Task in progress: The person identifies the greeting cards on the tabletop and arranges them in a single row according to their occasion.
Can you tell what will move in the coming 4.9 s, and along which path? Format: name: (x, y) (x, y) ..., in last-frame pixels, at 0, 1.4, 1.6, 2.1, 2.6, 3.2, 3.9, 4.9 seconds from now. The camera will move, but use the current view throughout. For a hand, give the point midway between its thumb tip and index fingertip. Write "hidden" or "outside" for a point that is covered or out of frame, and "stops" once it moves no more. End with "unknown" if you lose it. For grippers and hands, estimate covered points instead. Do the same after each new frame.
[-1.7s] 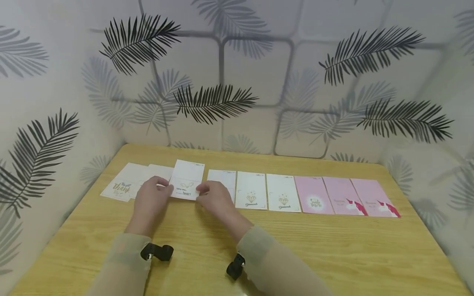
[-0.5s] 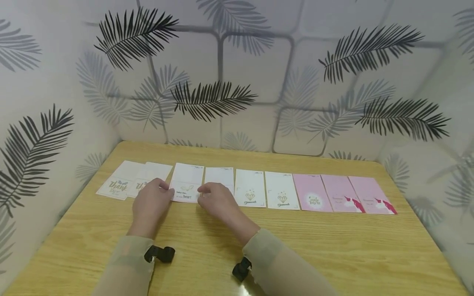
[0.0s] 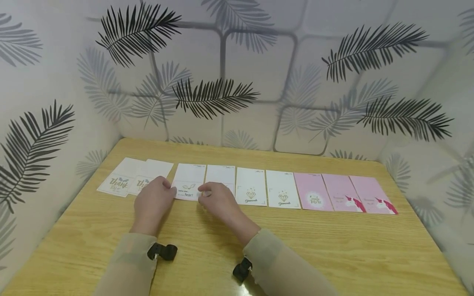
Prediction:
left hand: (178, 187) (177, 187) (178, 187) (177, 187) (166, 178) (141, 178) (142, 177) (139, 181)
right hand: (204, 191) (200, 192) (197, 194) (196, 193) (188, 186) (162, 186) (154, 187) (153, 188)

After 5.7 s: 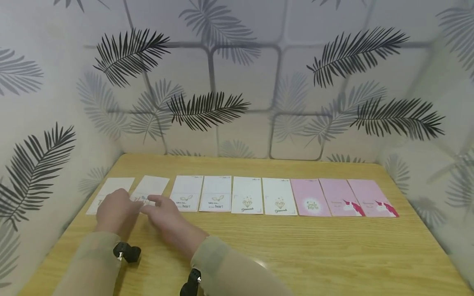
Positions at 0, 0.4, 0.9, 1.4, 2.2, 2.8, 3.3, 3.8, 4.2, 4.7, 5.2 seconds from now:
white thank-you card with gold lettering: (148, 192) (148, 192) (149, 192) (149, 192) (146, 186) (155, 186) (155, 188) stops
left hand: (144, 198) (142, 199) (141, 201) (139, 199) (134, 187) (144, 187) (144, 191) stops
right hand: (152, 199) (153, 198) (154, 200) (154, 200) (156, 201) (166, 200) (165, 202) (161, 204) stops

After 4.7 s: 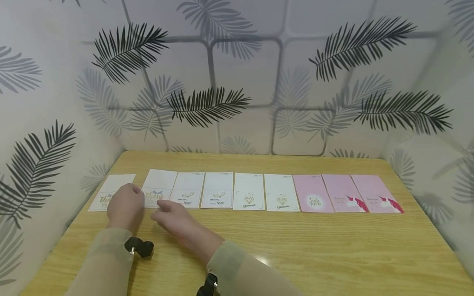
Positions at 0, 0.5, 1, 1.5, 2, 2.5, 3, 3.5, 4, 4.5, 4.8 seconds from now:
left hand: (147, 191) (147, 191) (148, 191) (132, 184) (115, 189) (112, 196) (112, 202) (112, 202) (114, 201) (100, 199) (101, 192)
right hand: (161, 204) (162, 204) (161, 202) (153, 199) (144, 200) (140, 203) (140, 204) (142, 207) (144, 206) (140, 204) (137, 202)

